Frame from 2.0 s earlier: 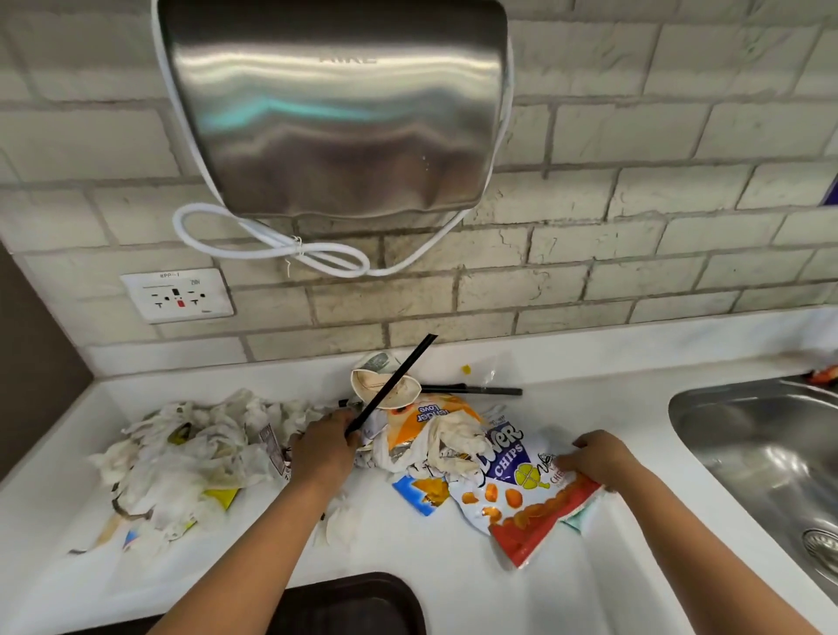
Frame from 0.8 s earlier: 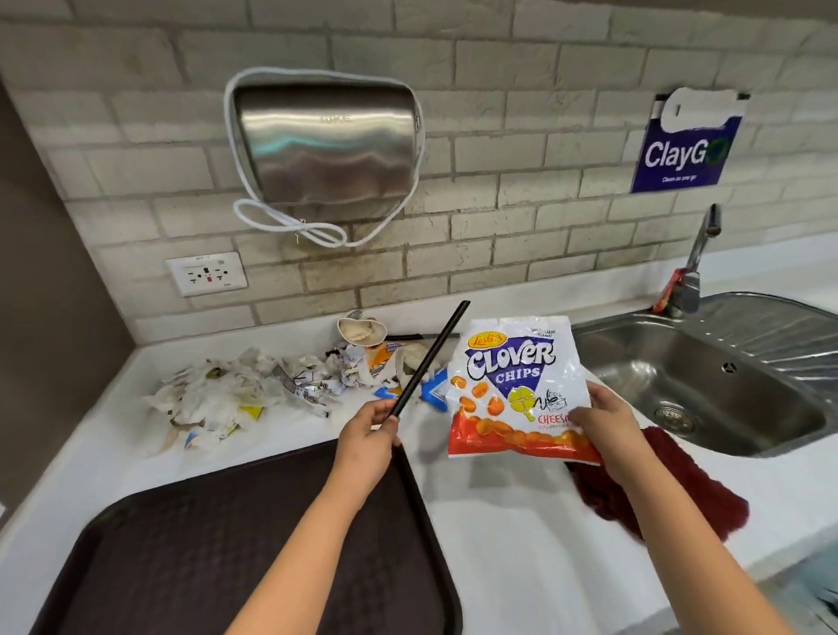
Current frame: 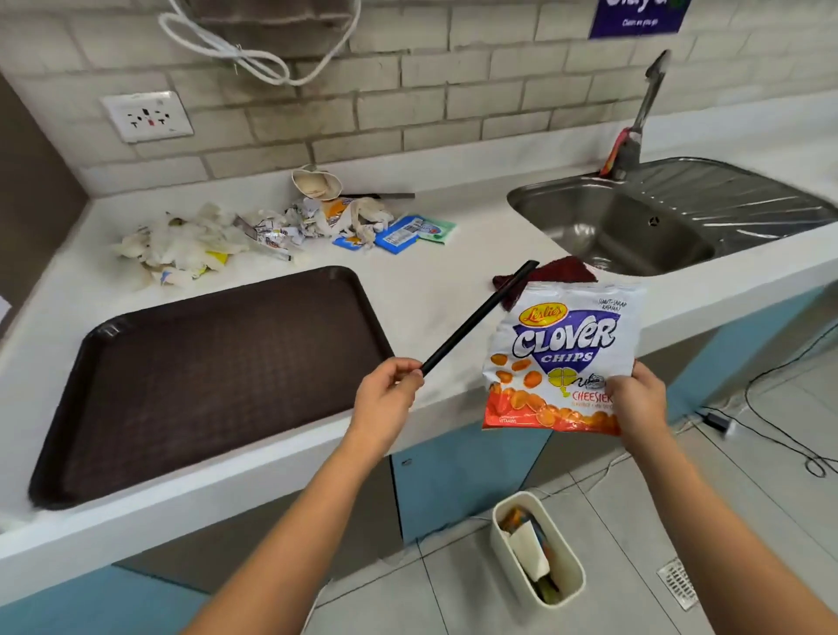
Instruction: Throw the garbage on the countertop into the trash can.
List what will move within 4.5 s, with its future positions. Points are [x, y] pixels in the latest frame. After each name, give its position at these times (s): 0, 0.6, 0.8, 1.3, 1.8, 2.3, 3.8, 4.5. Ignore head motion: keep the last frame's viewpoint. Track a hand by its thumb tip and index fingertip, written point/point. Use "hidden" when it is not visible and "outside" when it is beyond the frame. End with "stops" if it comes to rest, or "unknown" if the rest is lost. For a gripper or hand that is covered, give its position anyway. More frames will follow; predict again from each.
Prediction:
Clover Chips bag: [560, 357] [638, 526] [625, 537] [572, 544] [541, 534] [531, 542] stops
black straw: [477, 318] [534, 529] [536, 535] [532, 533] [528, 529] [526, 532] hidden hidden
left hand: [416, 376]/[426, 369] [492, 562]/[502, 557] [500, 566]/[508, 560] [516, 552]/[519, 547] [519, 545]/[520, 542] [531, 543]/[530, 545] [463, 340]/[472, 328] [341, 284]/[350, 273]
right hand: [608, 388]/[601, 370] [689, 561]/[681, 549] [676, 580]/[662, 562] [600, 579]/[594, 560] [569, 561]/[560, 544] [574, 595]/[573, 579] [522, 368]/[512, 350] [431, 302]/[421, 284]

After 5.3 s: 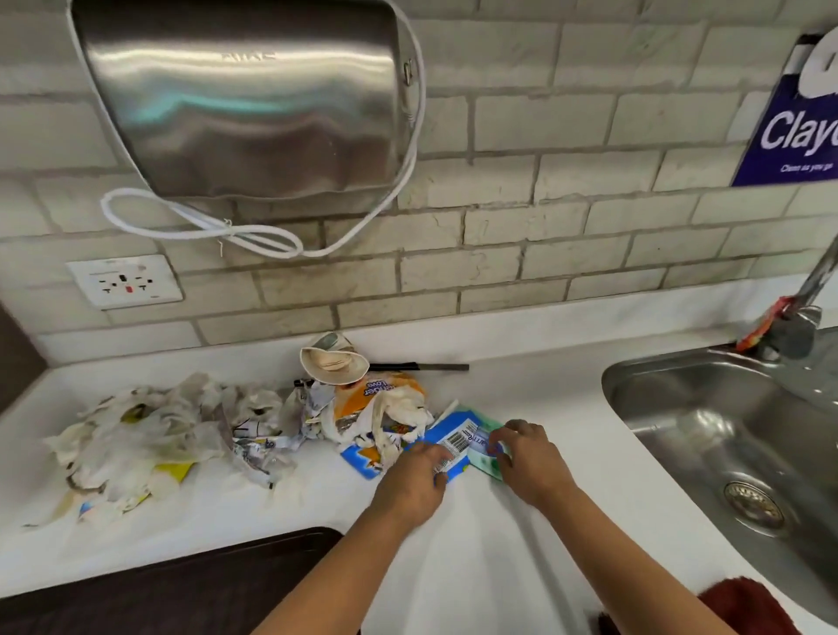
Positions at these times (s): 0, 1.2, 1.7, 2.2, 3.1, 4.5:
blue snack wrapper: [453, 441] [427, 476] outside outside outside hidden
green wipes packet: [486, 448] [520, 491] outside outside outside outside
left hand: [440, 465]/[444, 443] [399, 510]/[418, 489] outside outside outside outside
right hand: [500, 452]/[492, 434] [557, 555]/[535, 536] outside outside outside outside

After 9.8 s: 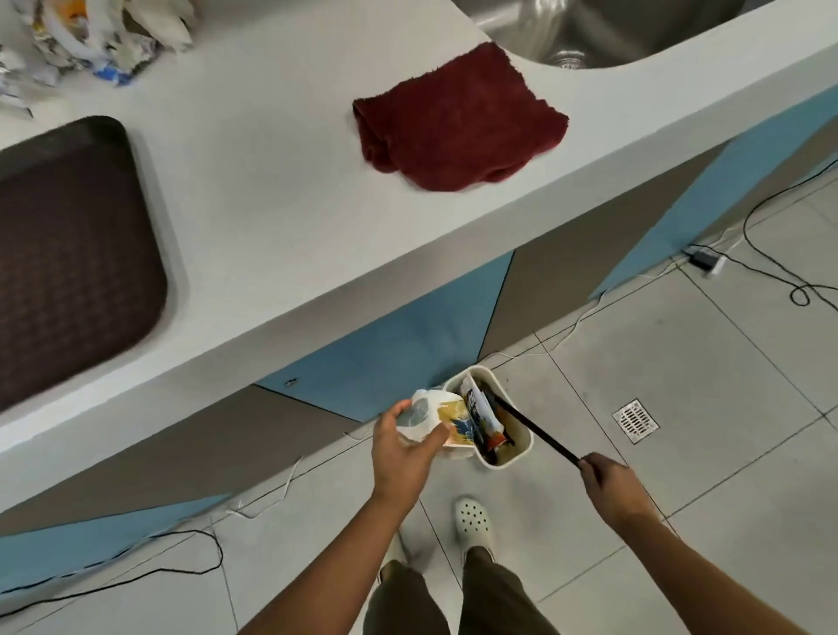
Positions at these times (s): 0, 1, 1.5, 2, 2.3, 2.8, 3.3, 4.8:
crushed paper cup: [437, 419] [465, 421] [463, 417] [469, 412] stops
left hand: [449, 423]/[417, 397] [482, 415]/[460, 399] [484, 409]/[462, 391] [484, 425]/[480, 413] [476, 417]/[475, 405] [472, 348]/[474, 332] [123, 174]/[144, 144] [186, 37]/[175, 0]
right hand: [584, 464]/[577, 476] [533, 453]/[519, 446] unknown

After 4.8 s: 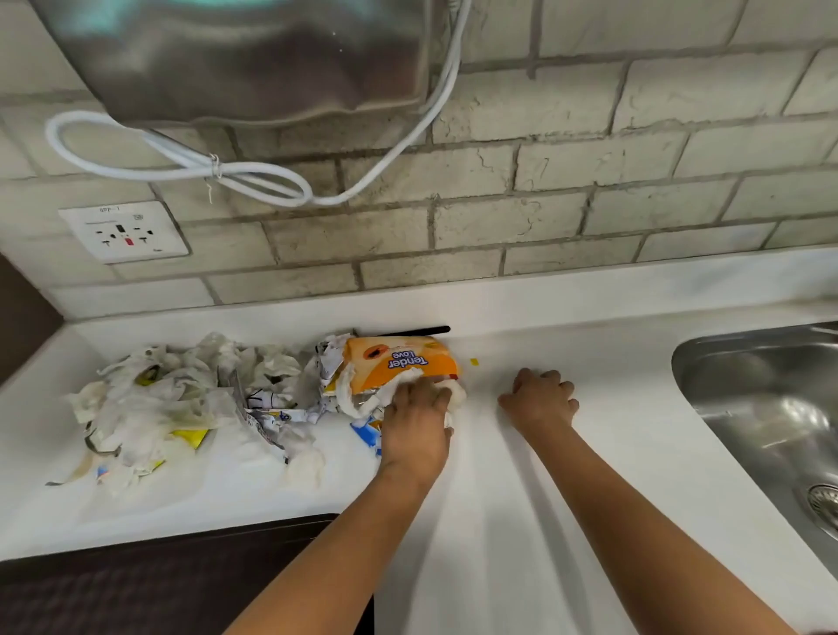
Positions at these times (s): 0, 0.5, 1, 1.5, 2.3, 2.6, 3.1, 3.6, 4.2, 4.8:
crumpled stained tissue: [443, 395] [435, 371] [428, 450] outside outside outside outside outside outside outside
clear plastic wrapper: [491, 373] [518, 400] [548, 491] outside outside outside outside hidden hidden hidden
left hand: [443, 420]/[444, 382] [421, 381]/[431, 364] [424, 460]/[429, 438] outside outside outside outside outside outside outside
right hand: [511, 397]/[523, 384] [546, 413]/[548, 381] [587, 521]/[595, 476] outside outside outside outside outside outside outside

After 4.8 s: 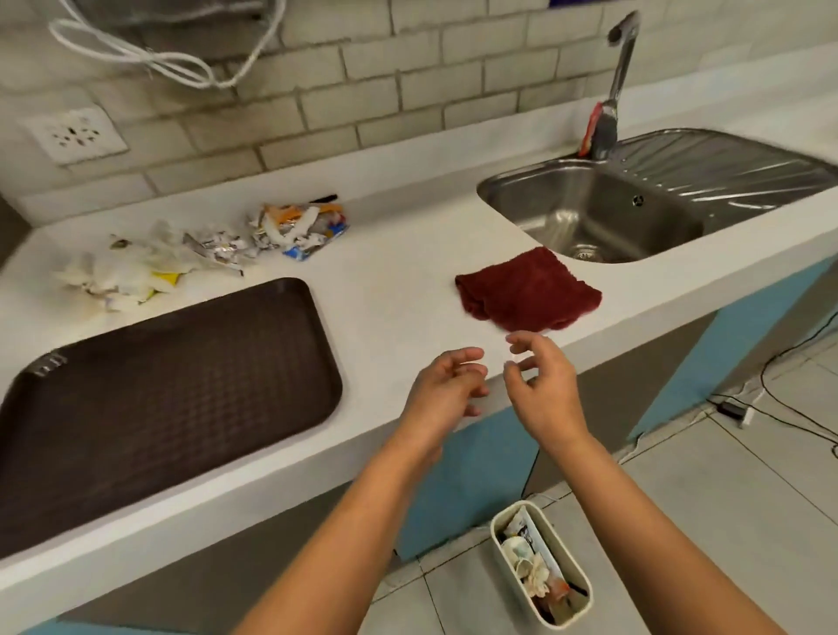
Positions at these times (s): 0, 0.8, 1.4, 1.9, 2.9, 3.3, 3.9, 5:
orange wipes packet: [299, 213] [299, 213] [297, 203] [293, 211] [343, 186] [351, 188] [431, 341] [600, 584]
crumpled white paper strip: [283, 229] [283, 229] [279, 233] [265, 231] [273, 216] [278, 186] [373, 336] [522, 561]
left hand: [474, 370]/[482, 352] [255, 259]/[260, 247] [252, 205]/[253, 194] [233, 208]/[240, 197] [251, 208]/[254, 206] [264, 175]/[249, 158] [346, 332]/[345, 315] [530, 554]/[527, 547]
right hand: [503, 360]/[498, 335] [357, 273]/[347, 258] [337, 200]/[317, 187] [323, 202]/[306, 191] [363, 168]/[356, 168] [384, 174]/[373, 169] [467, 335]/[451, 316] [620, 579]/[608, 576]

